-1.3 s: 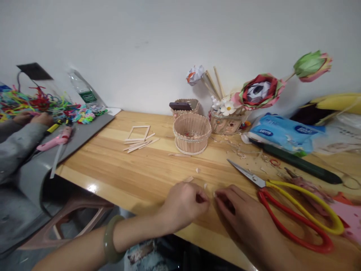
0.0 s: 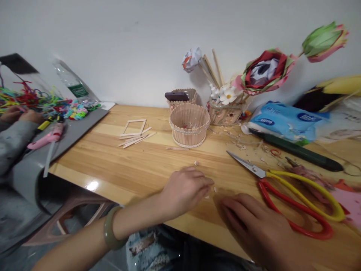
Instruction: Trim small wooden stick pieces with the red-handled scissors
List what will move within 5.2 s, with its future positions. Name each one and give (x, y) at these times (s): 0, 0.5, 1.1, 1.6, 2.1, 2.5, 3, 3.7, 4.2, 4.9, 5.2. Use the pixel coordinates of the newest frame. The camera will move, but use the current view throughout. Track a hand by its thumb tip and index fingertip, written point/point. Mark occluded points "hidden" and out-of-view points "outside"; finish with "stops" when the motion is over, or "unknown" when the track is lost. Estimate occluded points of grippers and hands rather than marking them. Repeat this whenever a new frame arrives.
tiny wooden chip: (217, 199) (217, 202) (215, 202) (213, 201) (213, 200) (212, 198) (211, 198) (209, 199) (208, 198) stops
left hand: (211, 189)/(212, 188) (208, 196)/(207, 197) (204, 195)/(202, 198) (208, 196)/(208, 198) (210, 198)/(209, 197) (208, 199)/(208, 196) (204, 196)/(203, 199) (204, 199)/(205, 198) (205, 199)/(208, 197) (202, 199)/(202, 198) (203, 199)/(206, 197)
right hand: (229, 208)/(223, 206) (225, 206)/(221, 201) (222, 204)/(217, 201) (221, 204)/(215, 201) (220, 204)/(214, 200) (220, 201)/(214, 198) (221, 200)/(215, 199) (219, 201)/(211, 199) (217, 198)/(211, 197) (217, 200)/(212, 198) (215, 200)/(206, 194)

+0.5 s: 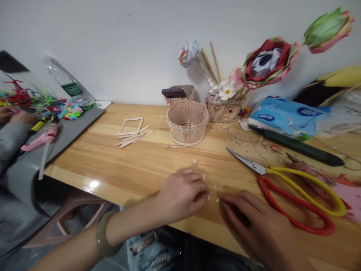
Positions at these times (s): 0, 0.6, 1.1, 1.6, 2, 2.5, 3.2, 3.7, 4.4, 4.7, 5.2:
tiny wooden chip: (217, 200) (215, 200) (214, 200) (213, 198) (213, 196) (211, 196) (209, 197) (209, 197) (208, 197) (206, 196) hidden
right hand: (226, 204)/(221, 199) (222, 202)/(217, 199) (221, 202)/(215, 199) (221, 202)/(214, 198) (220, 199)/(214, 196) (222, 199)/(215, 197) (220, 199)/(212, 197) (217, 196)/(211, 195) (218, 198)/(212, 196) (215, 198)/(206, 193) (216, 198)/(214, 196)

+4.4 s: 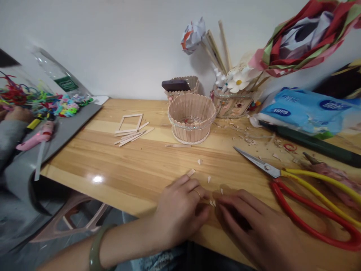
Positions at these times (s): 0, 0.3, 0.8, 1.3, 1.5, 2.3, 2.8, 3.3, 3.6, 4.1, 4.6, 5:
tiny wooden chip: (211, 202) (210, 202) (214, 206) stops
left hand: (207, 203)/(208, 201) (208, 202)/(211, 200) (207, 204)/(207, 204) (211, 203)/(213, 203) (209, 202)/(212, 201) (214, 205)/(213, 206) (215, 204)/(214, 205) (215, 206)/(214, 208) (216, 204)/(214, 207) (212, 202)/(211, 205) (197, 195)/(201, 197) (206, 200)/(207, 201)
right hand: (225, 205)/(218, 202) (222, 205)/(211, 198) (223, 204)/(220, 201) (228, 204)/(226, 202) (232, 197)/(230, 198) (230, 208)/(224, 206) (232, 208)/(224, 208) (234, 211)/(224, 208) (231, 210)/(223, 209) (228, 211)/(223, 207) (225, 210)/(219, 202) (225, 210)/(215, 201)

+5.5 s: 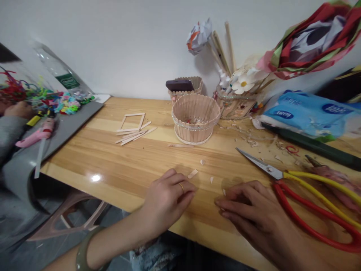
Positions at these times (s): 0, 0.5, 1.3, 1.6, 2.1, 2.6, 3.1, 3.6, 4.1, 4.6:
tiny wooden chip: (222, 206) (223, 206) hidden hidden hidden (214, 166) (214, 166) (214, 166) (214, 166) hidden
tiny wooden chip: (220, 206) (220, 206) hidden hidden hidden (212, 167) (212, 167) (212, 167) (212, 167) hidden
left hand: (192, 190)/(197, 192) (189, 188)/(194, 190) (187, 191)/(192, 192) (188, 192)/(192, 193) (189, 192)/(192, 193) (187, 188)/(191, 191) (203, 163)/(206, 160) (199, 160)/(198, 161) (196, 157)/(201, 158) (204, 161)/(206, 161)
right hand: (224, 210)/(215, 204) (228, 211)/(220, 202) (230, 242)/(214, 211) (224, 232)/(212, 204) (217, 204)/(217, 172) (232, 184)/(216, 168) (218, 171)/(213, 171) (212, 162)/(204, 163) (229, 174)/(212, 165) (239, 198)/(229, 196)

